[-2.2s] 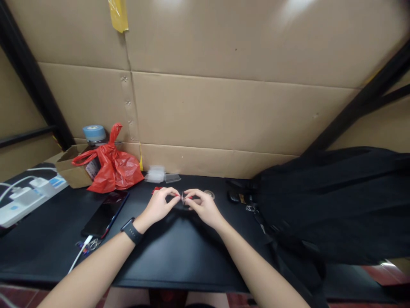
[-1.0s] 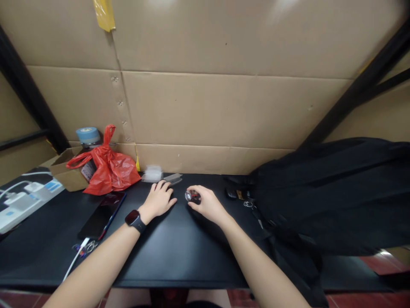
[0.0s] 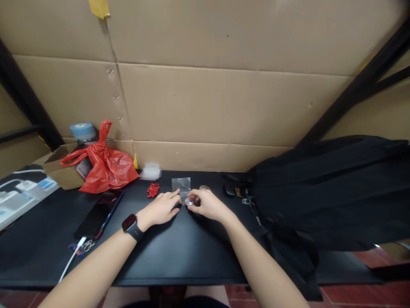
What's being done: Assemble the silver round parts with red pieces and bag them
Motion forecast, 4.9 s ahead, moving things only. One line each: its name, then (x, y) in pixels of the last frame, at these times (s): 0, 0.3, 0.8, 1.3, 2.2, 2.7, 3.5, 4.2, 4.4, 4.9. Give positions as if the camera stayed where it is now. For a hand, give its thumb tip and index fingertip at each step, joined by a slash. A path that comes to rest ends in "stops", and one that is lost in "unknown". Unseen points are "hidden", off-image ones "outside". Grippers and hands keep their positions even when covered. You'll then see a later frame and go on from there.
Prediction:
silver round part with red piece: (190, 201) (190, 201) (191, 201) (186, 198) (183, 191) (181, 193) (179, 195) (181, 195) (179, 197) (177, 195)
small clear plastic bag: (181, 187) (182, 188) (180, 190) (181, 193) (182, 198) (181, 200) (180, 194) (181, 195) (179, 197) (177, 195)
left hand: (178, 210)/(181, 206) (178, 211)/(184, 202) (175, 217)/(184, 207) (174, 220)/(187, 212) (181, 215)/(184, 199) (178, 218)/(178, 203) (172, 200)/(171, 205) (177, 200)/(180, 194) (174, 194)/(177, 189) (172, 192)/(172, 194)
right hand: (190, 208)/(188, 201) (190, 207)/(189, 202) (190, 208)/(190, 202) (190, 206)/(187, 197) (186, 207)/(186, 201) (193, 203)/(185, 201) (187, 193)/(190, 199) (186, 200)/(183, 193) (186, 197)/(183, 190) (182, 203)/(177, 200)

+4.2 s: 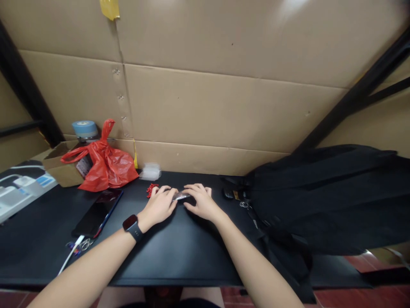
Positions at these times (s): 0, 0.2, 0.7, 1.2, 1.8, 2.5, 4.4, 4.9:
silver round part with red piece: (181, 196) (178, 198) (177, 196) (173, 176) stops
small clear plastic bag: (181, 196) (178, 198) (176, 196) (171, 175) stops
black earbud case: (228, 193) (228, 193) (228, 193) (228, 193) (229, 190) (214, 183) (173, 223) (175, 226)
left hand: (176, 200)/(179, 195) (173, 194)/(177, 190) (171, 193)/(171, 195) (122, 199)/(116, 185) (116, 201)/(108, 186) (122, 196)/(116, 181) (158, 241)/(159, 229) (164, 228)/(166, 223)
right hand: (185, 201)/(182, 194) (185, 198)/(182, 191) (181, 204)/(176, 201) (177, 186)/(174, 178) (221, 186)/(222, 180) (208, 188)/(208, 175) (170, 208)/(168, 207) (170, 211)/(168, 212)

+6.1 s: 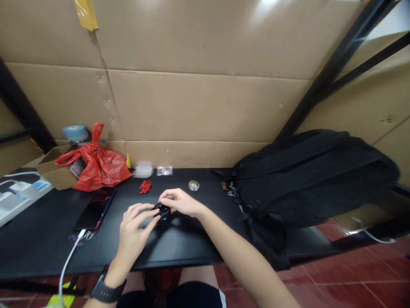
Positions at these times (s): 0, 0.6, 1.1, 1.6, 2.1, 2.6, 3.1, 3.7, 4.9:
black earbud case: (163, 211) (159, 208) (159, 206) (160, 207) (203, 169) (214, 177) hidden hidden (216, 176)
silver round part: (193, 185) (193, 185) (193, 185) (193, 185) (193, 185) (193, 185) (191, 186) (191, 185) (184, 183)
left hand: (156, 216)/(158, 213) (156, 211)/(154, 206) (157, 213)/(155, 207) (155, 213)/(158, 212) (111, 202)/(107, 197) (127, 205)/(126, 195) (158, 188)/(160, 184) (148, 190)/(156, 189) (164, 188)/(162, 187)
right hand: (159, 201)/(160, 204) (160, 198)/(160, 200) (160, 198)/(160, 198) (160, 197)/(161, 199) (204, 170)/(203, 168) (212, 177)/(210, 176) (192, 189)/(191, 185) (193, 188)/(192, 183) (185, 188)/(183, 181)

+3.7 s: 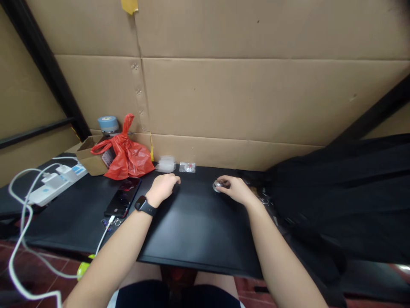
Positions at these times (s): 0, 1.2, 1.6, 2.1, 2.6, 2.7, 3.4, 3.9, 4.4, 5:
silver round part: (218, 186) (212, 182) (207, 184) (205, 183) (200, 183) (200, 184) (200, 184) (200, 183) (199, 184) (197, 197)
small red piece: hidden hidden hidden hidden (197, 182) (197, 184) (197, 185) (199, 185) (199, 189) (199, 194)
left hand: (170, 185)/(178, 185) (189, 185)/(187, 184) (192, 190)/(192, 194) (198, 187)/(200, 187) (198, 184)/(199, 184) (198, 184)/(198, 183) (197, 185)/(197, 184) (198, 186)/(199, 186) (197, 185)/(200, 182) (179, 179)/(182, 177)
right hand: (218, 188)/(216, 183) (211, 187)/(209, 180) (206, 189)/(203, 182) (203, 192)/(199, 179) (200, 193)/(200, 178) (200, 194)/(200, 179) (200, 195)/(201, 178) (201, 194)/(203, 181) (200, 185)/(200, 187) (201, 191)/(200, 192)

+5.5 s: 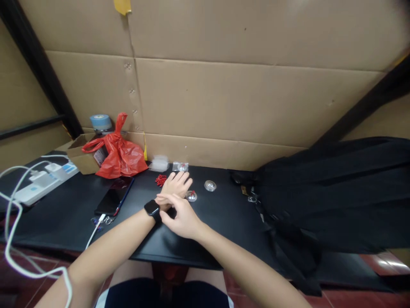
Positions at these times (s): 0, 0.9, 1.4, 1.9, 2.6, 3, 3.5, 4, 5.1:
left hand: (186, 184)/(191, 182) (184, 182)/(191, 180) (184, 182)/(192, 180) (184, 182)/(191, 180) (185, 182)/(190, 180) (185, 182)/(190, 180) (184, 182)/(190, 179) (181, 182)/(187, 177) (162, 184)/(161, 185)
right hand: (161, 214)/(153, 198) (158, 215)/(154, 204) (158, 216)/(151, 206) (159, 215)/(156, 206) (160, 215)/(155, 205) (160, 214)/(154, 202) (162, 213)/(156, 202) (160, 215)/(153, 203) (209, 188)/(206, 181)

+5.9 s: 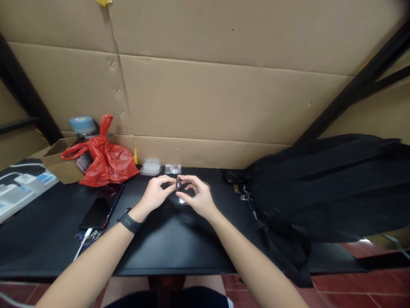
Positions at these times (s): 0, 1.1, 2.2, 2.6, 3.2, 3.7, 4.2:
silver round part: (183, 200) (183, 200) (181, 187) (184, 188) (193, 180) (194, 202) (185, 201)
silver round part: (178, 184) (180, 185) (181, 187) (184, 188) (193, 180) (194, 202) (184, 201)
small red piece: hidden hidden hidden (178, 189) (187, 181) (194, 198) (186, 199)
small clear plastic bag: hidden hidden hidden hidden (167, 187) (182, 197) (181, 193)
left hand: (179, 185)/(179, 186) (176, 186)/(180, 186) (178, 187)/(180, 189) (168, 180)/(168, 183) (162, 179)/(163, 177) (183, 208)/(183, 191) (184, 211)/(183, 192)
right hand: (178, 194)/(180, 179) (183, 186)/(182, 188) (183, 186)/(184, 188) (178, 194)/(181, 183) (188, 185)/(190, 175) (192, 214)/(192, 202) (189, 211)/(188, 202)

